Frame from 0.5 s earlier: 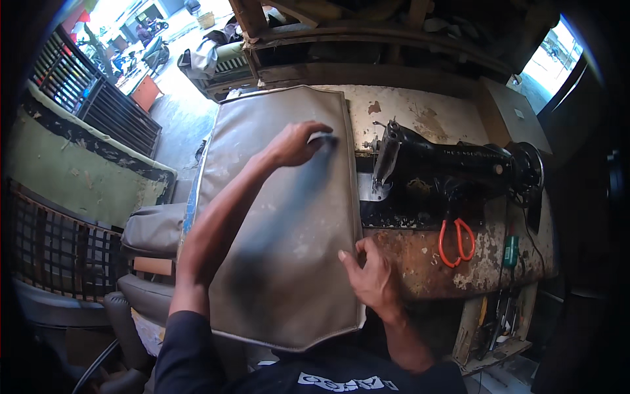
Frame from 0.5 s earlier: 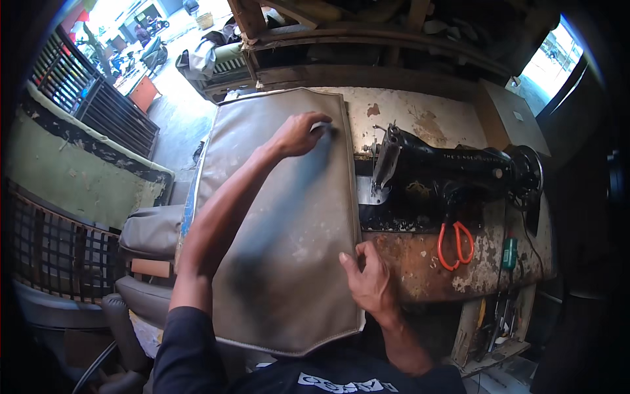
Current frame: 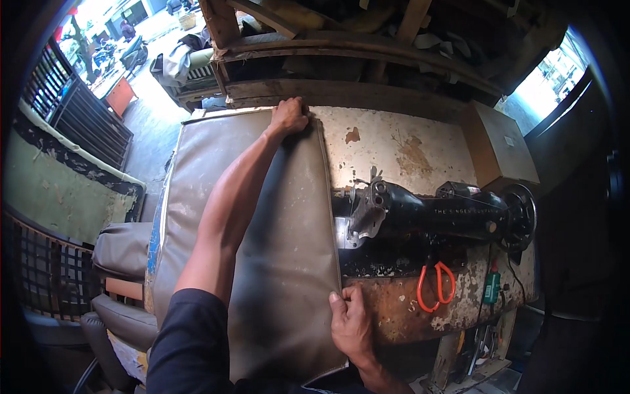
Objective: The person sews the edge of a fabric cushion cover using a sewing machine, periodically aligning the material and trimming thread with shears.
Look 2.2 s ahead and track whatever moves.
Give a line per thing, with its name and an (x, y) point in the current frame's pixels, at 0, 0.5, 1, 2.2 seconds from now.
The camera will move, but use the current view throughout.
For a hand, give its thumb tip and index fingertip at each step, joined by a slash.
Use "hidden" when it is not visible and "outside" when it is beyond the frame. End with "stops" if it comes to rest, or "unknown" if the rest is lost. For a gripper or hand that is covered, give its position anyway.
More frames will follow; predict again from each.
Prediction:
left hand: (313, 117)/(306, 112) (304, 112)/(295, 108) (320, 153)/(316, 125) (328, 144)/(323, 122)
right hand: (331, 296)/(341, 297) (327, 299)/(337, 299) (329, 301)/(340, 300) (336, 235)/(348, 243)

